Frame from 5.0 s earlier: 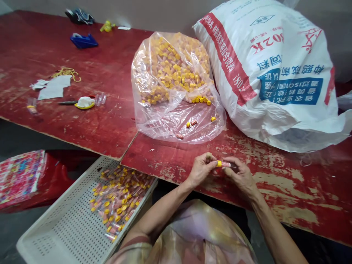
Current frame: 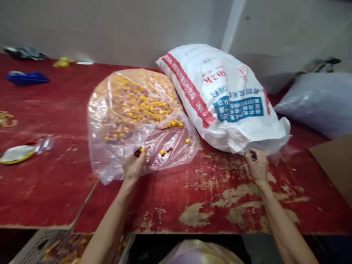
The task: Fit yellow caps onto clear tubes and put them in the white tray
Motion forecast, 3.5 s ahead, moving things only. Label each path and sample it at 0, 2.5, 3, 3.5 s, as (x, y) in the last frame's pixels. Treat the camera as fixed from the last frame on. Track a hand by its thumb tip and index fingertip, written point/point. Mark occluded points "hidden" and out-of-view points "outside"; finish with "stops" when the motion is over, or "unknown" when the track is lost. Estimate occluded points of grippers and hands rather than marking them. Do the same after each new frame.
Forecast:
left hand: (151, 150)/(150, 149) (142, 171)/(142, 170) unknown

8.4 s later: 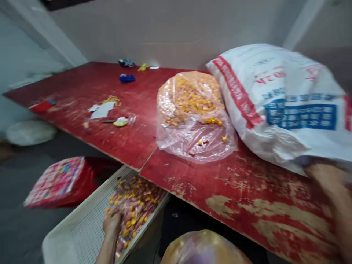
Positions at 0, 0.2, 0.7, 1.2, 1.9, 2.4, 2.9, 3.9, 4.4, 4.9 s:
yellow cap with pink stem: hidden hidden hidden hidden (223, 169) (224, 186) (211, 195) hidden hidden hidden
clear tube: hidden hidden hidden (250, 174) (240, 172) (228, 183) (215, 196) hidden hidden hidden

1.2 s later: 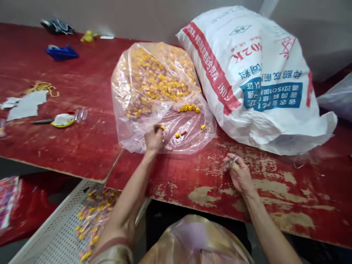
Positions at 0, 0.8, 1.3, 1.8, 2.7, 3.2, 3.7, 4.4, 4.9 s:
yellow cap with pink stem: hidden (202, 164) (205, 180) (193, 192) hidden hidden hidden hidden hidden
clear tube: (230, 163) (220, 163) (209, 177) (196, 194) hidden hidden hidden hidden hidden
yellow cap with pink stem: hidden hidden hidden hidden hidden hidden hidden (183, 117) (210, 158)
clear tube: hidden hidden hidden hidden hidden hidden (272, 146) (219, 157) (217, 161)

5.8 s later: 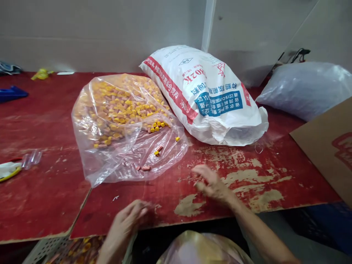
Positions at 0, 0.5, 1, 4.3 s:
red and yellow scissors: (8, 172) (8, 172) hidden (112, 199)
right hand: (200, 181)/(195, 171) (234, 135)/(234, 132) unknown

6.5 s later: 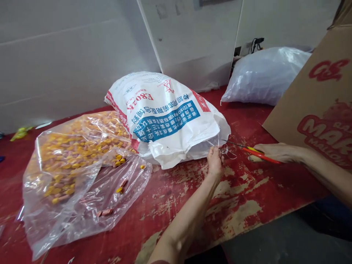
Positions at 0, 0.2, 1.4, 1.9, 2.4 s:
red and yellow scissors: (250, 151) (244, 147) (229, 146) (233, 149) (237, 152)
white sack string: (227, 152) (226, 151) (223, 153) (219, 158) (220, 160)
left hand: (218, 144)/(221, 148) (218, 144)/(221, 149) (217, 151)/(220, 157) (214, 156)/(216, 163) (218, 163)/(220, 171)
right hand: (249, 160)/(256, 158) (243, 155)/(252, 155) (229, 152)/(243, 148) unknown

